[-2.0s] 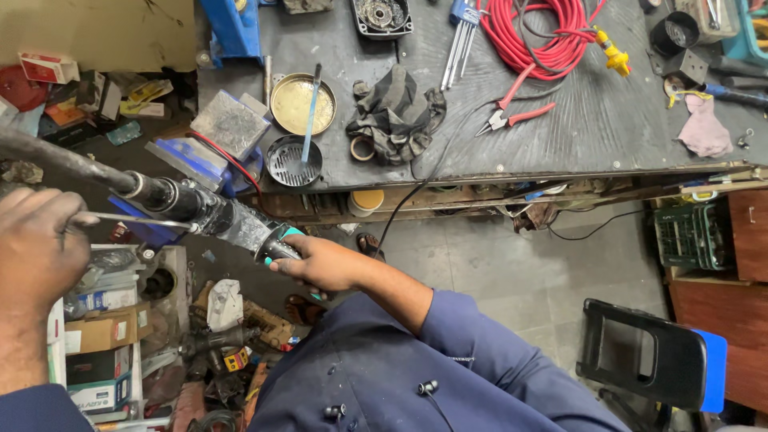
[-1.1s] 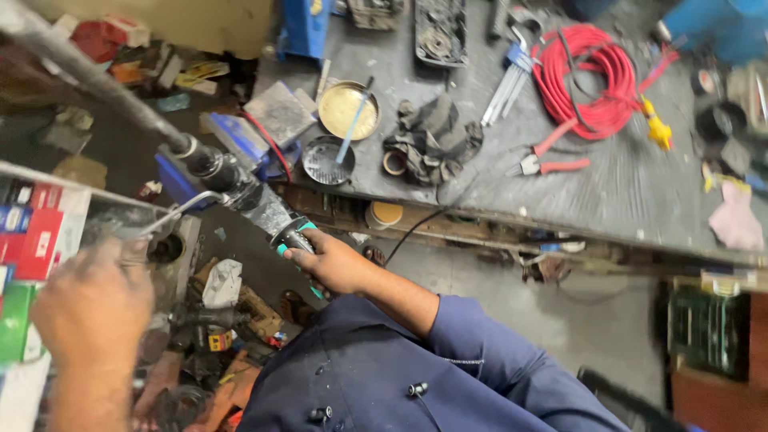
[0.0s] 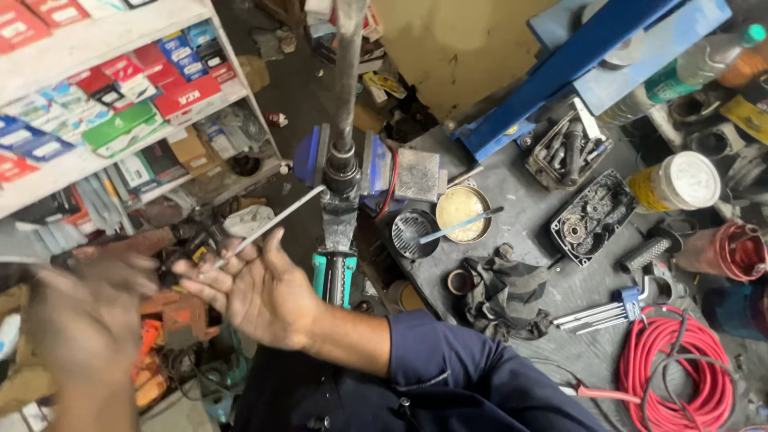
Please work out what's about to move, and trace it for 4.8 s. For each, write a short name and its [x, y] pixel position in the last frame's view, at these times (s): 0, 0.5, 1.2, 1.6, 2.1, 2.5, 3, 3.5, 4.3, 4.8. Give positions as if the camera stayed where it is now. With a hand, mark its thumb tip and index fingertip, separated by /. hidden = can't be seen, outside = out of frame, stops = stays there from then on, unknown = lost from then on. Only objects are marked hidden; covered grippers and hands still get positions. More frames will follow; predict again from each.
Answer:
long silver hex key: [266, 226] [323, 236] [386, 202] [387, 192] [312, 199] [328, 183] [336, 179] [334, 162] [274, 185] [296, 226]
left hand: [108, 250]/[116, 243] [266, 190]/[278, 199] [390, 204]/[403, 206] [408, 207]/[414, 193] [294, 210]/[311, 192] [306, 181]/[326, 171] [318, 160]/[339, 166] [321, 131]/[328, 122] [220, 177]/[216, 167] [278, 287]/[246, 243]
right hand: [280, 220]/[229, 257] [321, 247]/[324, 296] [422, 211]/[420, 230] [432, 230]/[419, 247] [363, 264]/[365, 256] [344, 231]/[349, 211] [328, 245]/[346, 211] [335, 239]/[352, 209] [259, 270]/[260, 245] [293, 257]/[268, 255]

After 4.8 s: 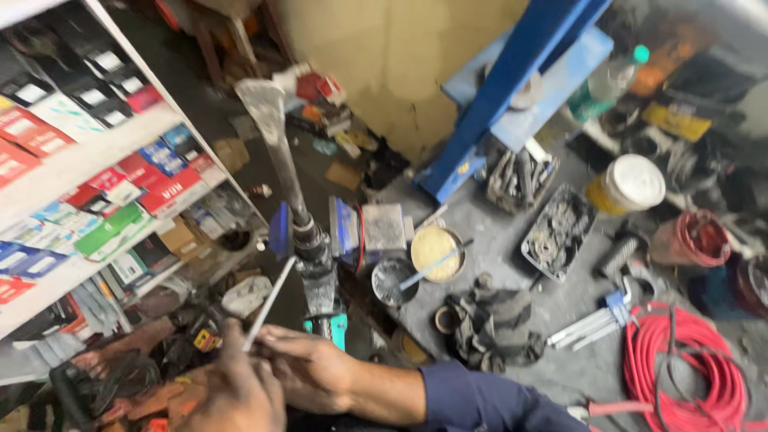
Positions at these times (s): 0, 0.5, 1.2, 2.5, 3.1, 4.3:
long silver hex key: [269, 304] [341, 275] [336, 282] [299, 223] [292, 226] [294, 249]
left hand: [260, 368]/[222, 329] [303, 336]/[303, 321] [334, 294]/[353, 285] [287, 227]/[303, 234] [281, 233]/[302, 234] [287, 252]/[292, 249]
right hand: [268, 336]/[244, 338] [364, 268]/[372, 296] [351, 331]/[340, 336] [274, 322]/[313, 274] stops

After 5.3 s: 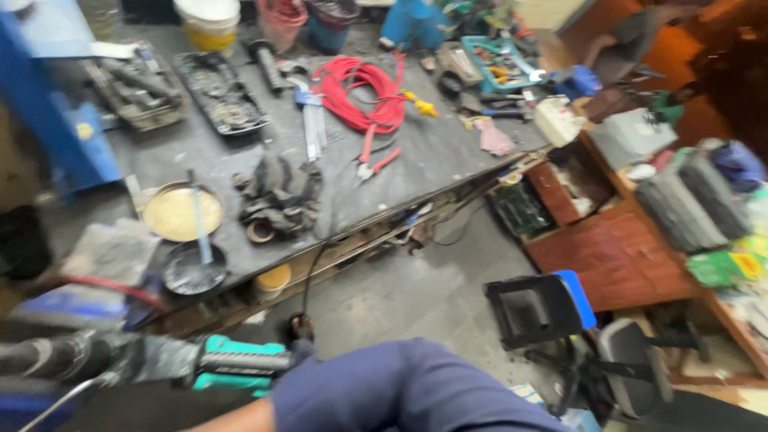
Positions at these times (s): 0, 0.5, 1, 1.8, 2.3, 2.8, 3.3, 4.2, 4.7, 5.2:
long silver hex key: hidden hidden outside [131, 327] [129, 325] [127, 323] [126, 321] [139, 323] [136, 333] [134, 331]

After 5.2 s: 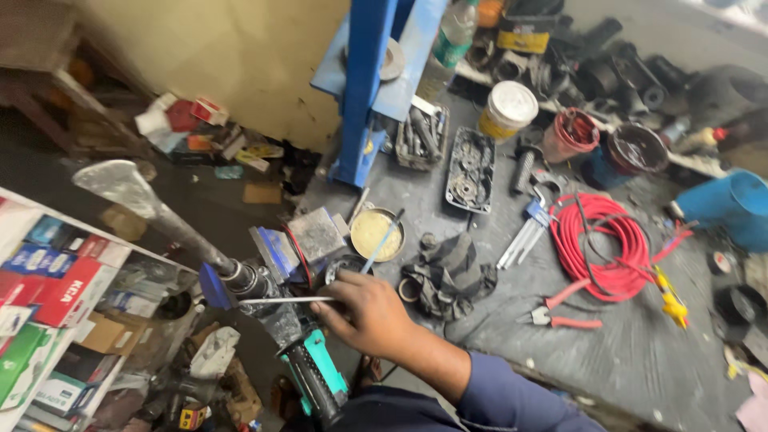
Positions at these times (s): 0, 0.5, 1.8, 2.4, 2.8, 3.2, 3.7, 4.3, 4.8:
long silver hex key: [289, 300] [284, 293] [212, 297] [215, 277] [222, 293] [211, 282] [224, 299] [213, 305] [203, 306]
right hand: [319, 310]/[325, 301] [326, 287]/[315, 304] [266, 365]/[263, 337] [252, 356]/[256, 310] [254, 356]/[261, 309] [255, 356]/[259, 310] [253, 357]/[258, 311] [227, 370]/[225, 333] [86, 361]/[88, 324]

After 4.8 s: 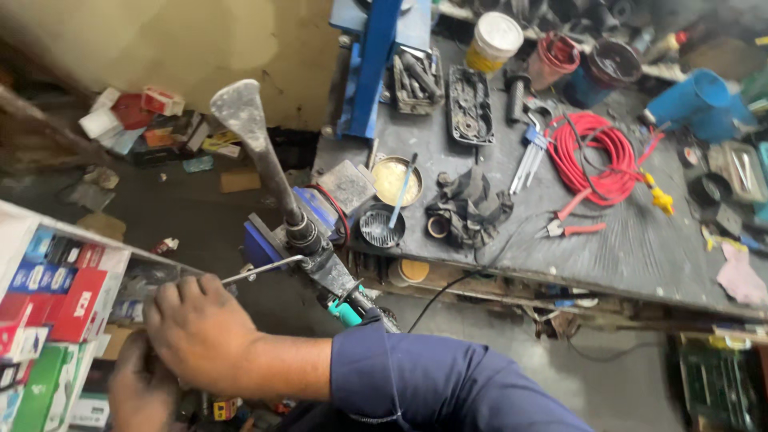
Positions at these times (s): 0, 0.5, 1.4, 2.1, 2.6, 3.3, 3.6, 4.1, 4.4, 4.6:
long silver hex key: [252, 272] [327, 285] [362, 253] [345, 218] [287, 267] [244, 258] [243, 255] [246, 249] [287, 262] [288, 262]
left hand: [181, 330]/[167, 301] [315, 344]/[323, 331] [313, 240]/[324, 236] [319, 223]/[327, 224] [286, 278]/[283, 257] [282, 264]/[281, 252] [279, 267]/[286, 252] [276, 269]/[286, 252] [288, 270]/[288, 256] [292, 272]/[289, 260]
right hand: [161, 340]/[152, 304] [397, 367]/[376, 371] [400, 255]/[391, 246] [388, 198]/[384, 203] [377, 342]/[364, 328] [350, 336]/[348, 326] [352, 331]/[350, 324] [354, 328]/[352, 321] stops

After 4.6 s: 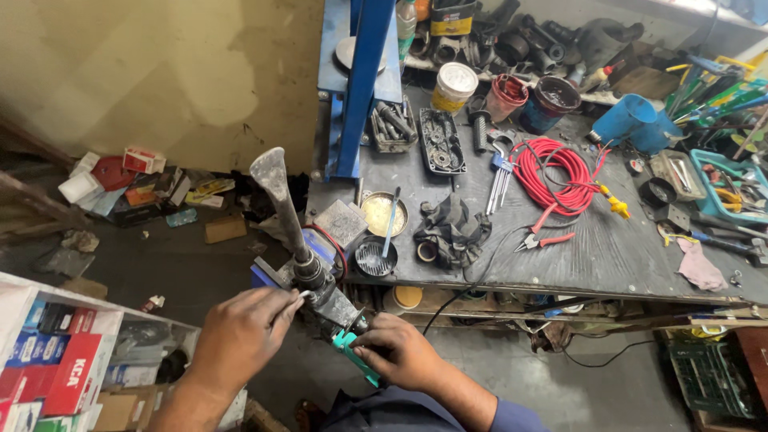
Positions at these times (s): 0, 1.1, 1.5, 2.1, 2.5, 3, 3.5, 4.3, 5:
long silver hex key: [293, 299] [248, 336] [306, 335] [314, 272] [318, 267] [334, 261] [278, 308] [248, 298] [302, 296]
left hand: [297, 307]/[294, 297] [197, 367]/[196, 372] [339, 400]/[331, 399] [359, 372]/[353, 370] [371, 367]/[364, 368] [348, 367]/[346, 357] [275, 318]/[268, 304] [295, 302]/[293, 293] [301, 303]/[295, 301]
right hand: [359, 354]/[358, 347] [288, 300]/[234, 330] [311, 325]/[321, 353] [330, 274]/[338, 264] [337, 268]/[341, 258] [370, 263]/[365, 269] [347, 383]/[320, 350] [331, 340]/[317, 298] [328, 342]/[317, 292]

